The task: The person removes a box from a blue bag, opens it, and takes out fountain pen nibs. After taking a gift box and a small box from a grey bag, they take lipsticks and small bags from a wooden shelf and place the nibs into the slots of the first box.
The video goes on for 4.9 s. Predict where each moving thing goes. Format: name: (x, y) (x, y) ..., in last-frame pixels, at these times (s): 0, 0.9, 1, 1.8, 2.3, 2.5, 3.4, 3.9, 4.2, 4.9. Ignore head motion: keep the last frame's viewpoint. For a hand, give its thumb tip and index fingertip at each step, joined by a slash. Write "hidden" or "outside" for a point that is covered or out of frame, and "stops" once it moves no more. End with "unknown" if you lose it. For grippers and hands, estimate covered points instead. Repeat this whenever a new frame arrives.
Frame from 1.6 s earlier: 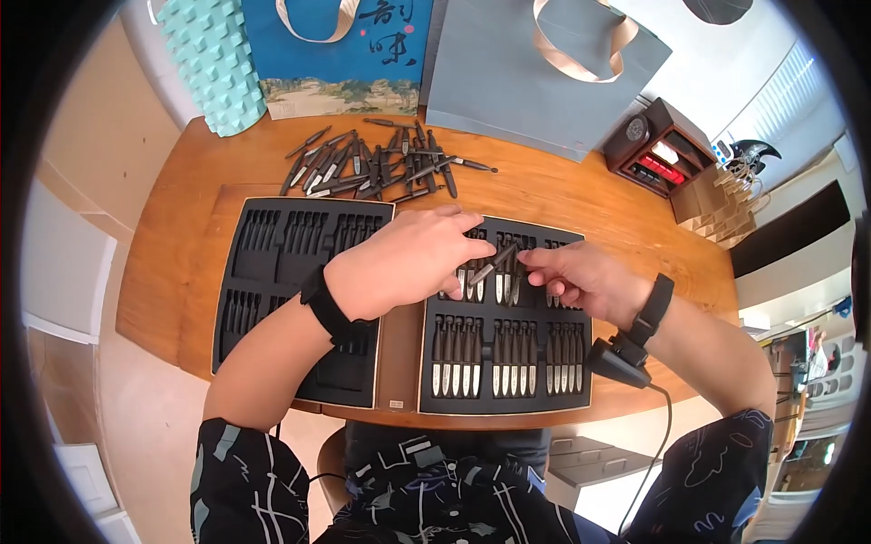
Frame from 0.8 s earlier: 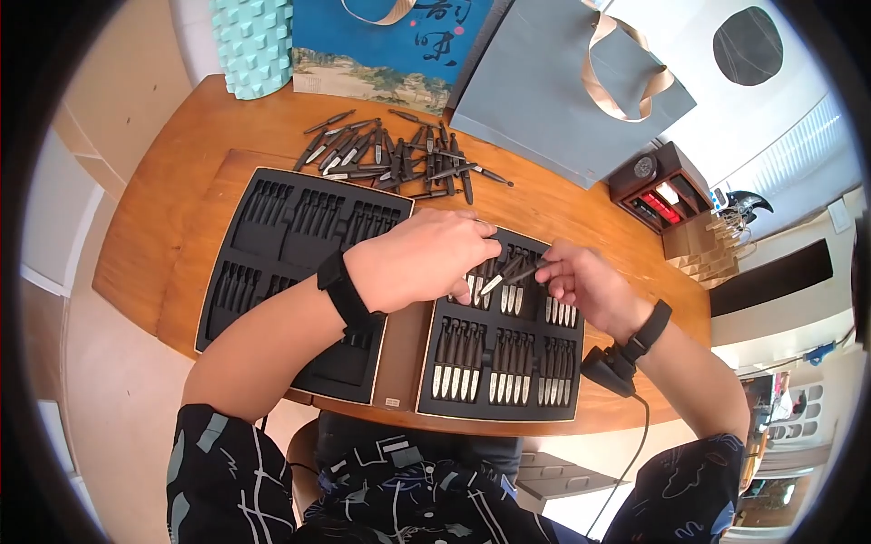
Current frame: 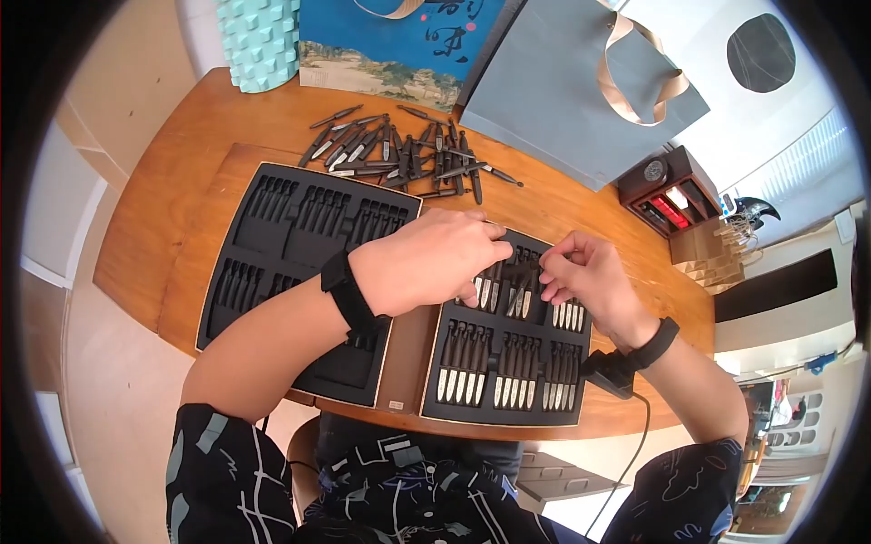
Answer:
single dark pen nib: (533, 276) (554, 234) (545, 212) (512, 190) (512, 190) (512, 190) hidden hidden hidden hidden
bunch of pen nibs: (520, 291) (520, 291) (520, 291) (521, 292) (518, 295) (543, 264) (531, 179) stops
left hand: (465, 295)/(497, 253) (495, 312)/(500, 273) (500, 309)/(501, 275) (476, 299)/(504, 251) (484, 300)/(513, 242) stops
right hand: (544, 257)/(547, 261) (572, 235)/(569, 238) (573, 205)/(568, 210) (529, 268)/(528, 278) (507, 271)/(516, 277) (528, 237)/(525, 241) (564, 287)/(575, 249) stops

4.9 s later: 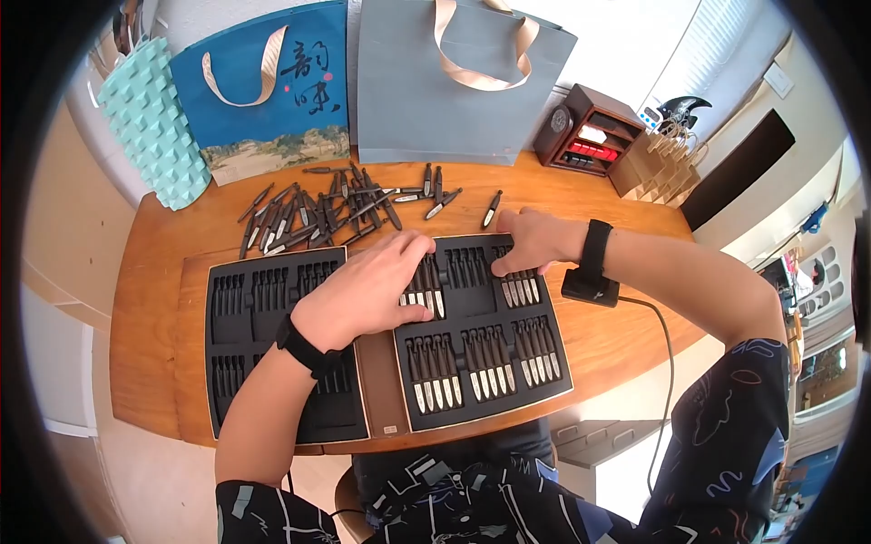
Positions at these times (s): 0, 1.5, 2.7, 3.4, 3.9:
bunch of pen nibs: (519, 283) (526, 282) (538, 277) (543, 224) (451, 192)
left hand: (425, 311)/(426, 253) (427, 312)/(428, 253) (425, 312)/(429, 254) (424, 306)/(426, 255) (419, 264)/(397, 232)
right hand: (494, 272)/(503, 234) (507, 269)/(508, 235) (517, 272)/(509, 230) (523, 222)/(517, 219) (475, 178)/(478, 165)

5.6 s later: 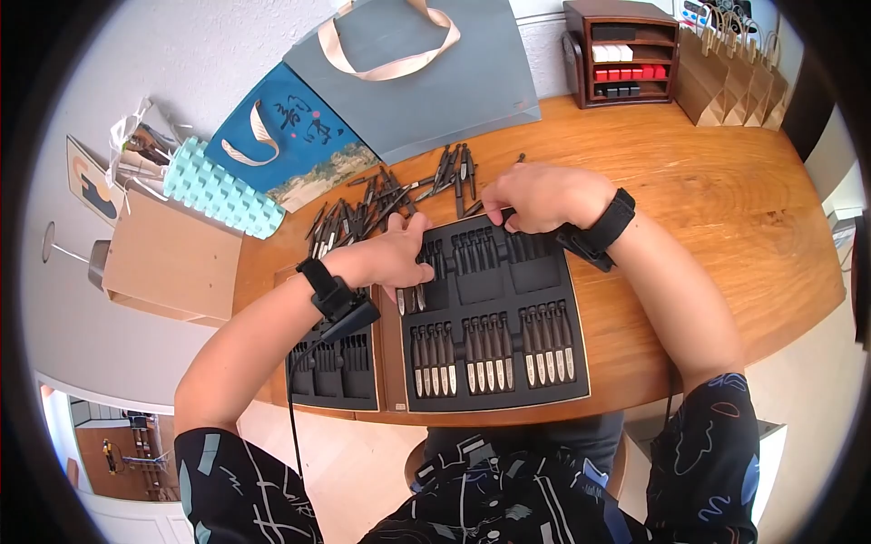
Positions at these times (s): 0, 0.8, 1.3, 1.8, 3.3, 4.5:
bunch of pen nibs: (411, 291) (406, 292) (397, 289) (398, 292) (395, 225) (395, 225)
left hand: (426, 271)/(423, 232) (425, 268)/(425, 232) (411, 261)/(421, 226) (416, 270)/(417, 234) (452, 356)/(434, 277) (431, 353)/(425, 289)

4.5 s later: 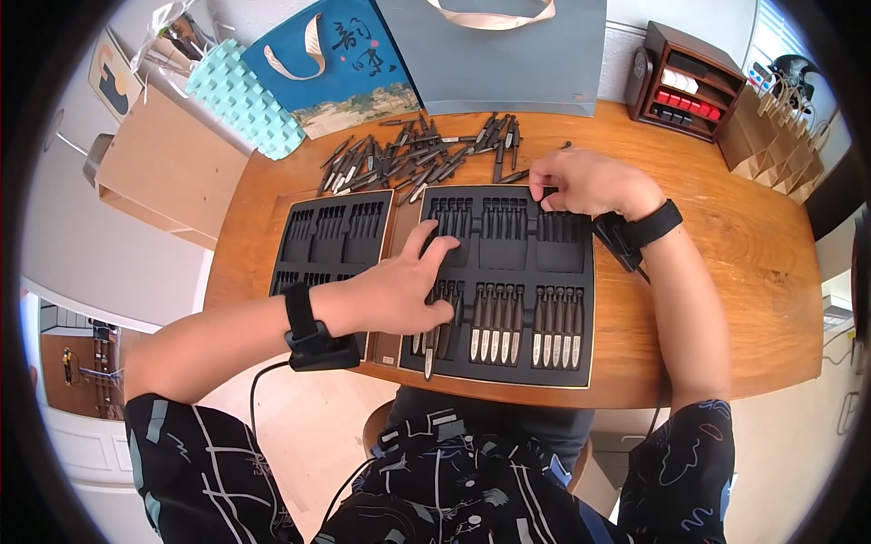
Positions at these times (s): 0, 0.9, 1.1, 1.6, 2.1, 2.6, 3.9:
bunch of pen nibs: (433, 336) (424, 327) (423, 334) (422, 339) (420, 340) (424, 313) (444, 287)
left hand: (438, 310)/(446, 243) (429, 311)/(407, 245) (442, 312)/(412, 245) (448, 319)/(423, 246) (445, 321)/(423, 253) (425, 312)/(418, 249) (426, 324)/(427, 256)
right hand: (547, 209)/(542, 197) (548, 204)/(546, 194) (547, 205)/(545, 194) (547, 203)/(545, 193) (546, 206)/(545, 196) (546, 206)/(546, 197) (513, 336)/(480, 312)

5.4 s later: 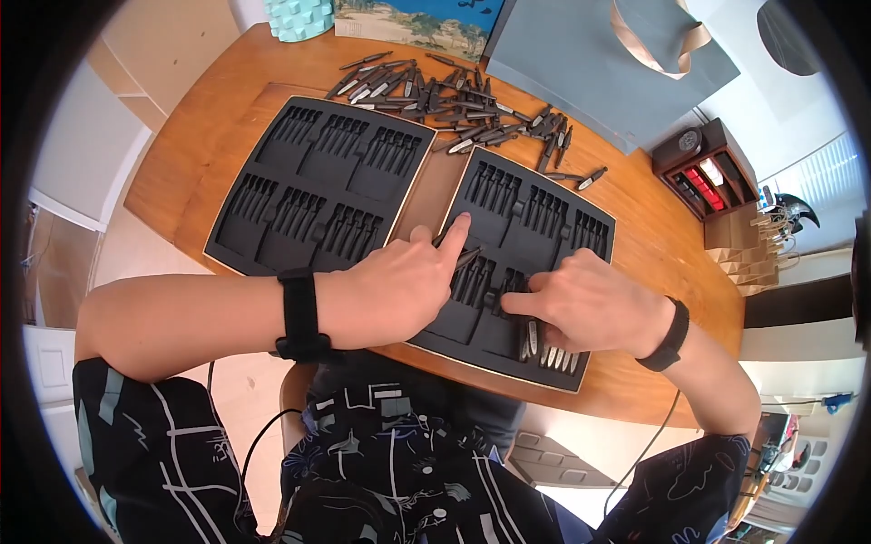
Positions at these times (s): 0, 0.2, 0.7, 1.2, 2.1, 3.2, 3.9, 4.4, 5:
bunch of pen nibs: (463, 260) (464, 259) (463, 250) (523, 129) (514, 139) (514, 139) (514, 139) (514, 139) hidden
bunch of pen nibs: (528, 335) (529, 337) (526, 346) (547, 139) (544, 146) (544, 146) (544, 146) (544, 146) hidden
bunch of pen nibs: (559, 354) (559, 354) (559, 354) (559, 354) (566, 349) (572, 352) (574, 354) (586, 351) (550, 133)
left hand: (432, 288)/(453, 218) (433, 288)/(455, 216) (432, 286)/(455, 220) (523, 141)/(518, 112) (479, 315)/(525, 242) unknown
right hand: (553, 322)/(527, 306) (549, 321)/(525, 310) (549, 321)/(536, 312) (544, 159)/(556, 161) (587, 348)/(571, 328) (598, 349)/(579, 331) (593, 341)/(571, 334) (593, 346)/(584, 339) (551, 153)/(552, 135)

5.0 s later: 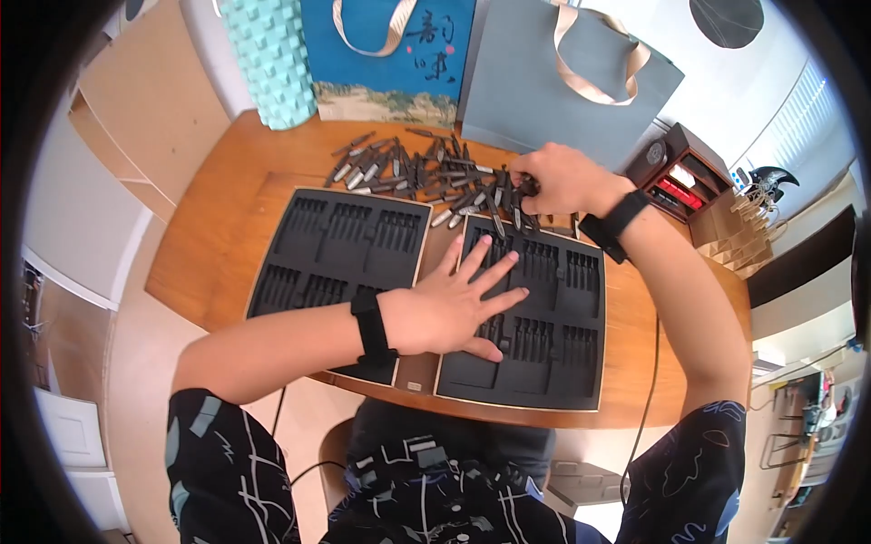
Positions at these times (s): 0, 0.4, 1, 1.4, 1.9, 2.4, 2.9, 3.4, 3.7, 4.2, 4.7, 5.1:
pile of dark pen nibs: (435, 173) (464, 179) (471, 180) (450, 191) stops
grey paper bag with ribbon handles: (562, 88) (562, 88) (562, 88) (562, 88) (562, 88) (565, 87) (577, 135) (552, 171) (554, 169) (536, 149) (558, 159) (554, 158)
black gift box with red ribbon: hidden hidden hidden hidden hidden hidden (600, 147) (572, 179) (561, 156) (703, 227) (680, 375) (665, 355)
left hand: (496, 360)/(519, 289) (414, 156)/(370, 145) (426, 193)/(413, 157) (433, 118)/(435, 90) (583, 36)/(569, 11) outside/(547, 12) (516, 101)/(537, 71) (476, 107)/(532, 72) (473, 113)/(530, 80) (470, 102)/(525, 73) (471, 104)/(532, 73) (470, 105)/(536, 73)
right hand: (529, 204)/(527, 187) (537, 178)/(564, 170) (518, 194)/(534, 172) (587, 191)/(587, 178) (706, 79)/(706, 80) (622, 38)/(627, 54) (623, 190)/(620, 182) (581, 226)/(571, 147) (582, 191)/(573, 137) (725, 321)/(762, 235) (685, 423)/(700, 396) (693, 399)/(695, 365)

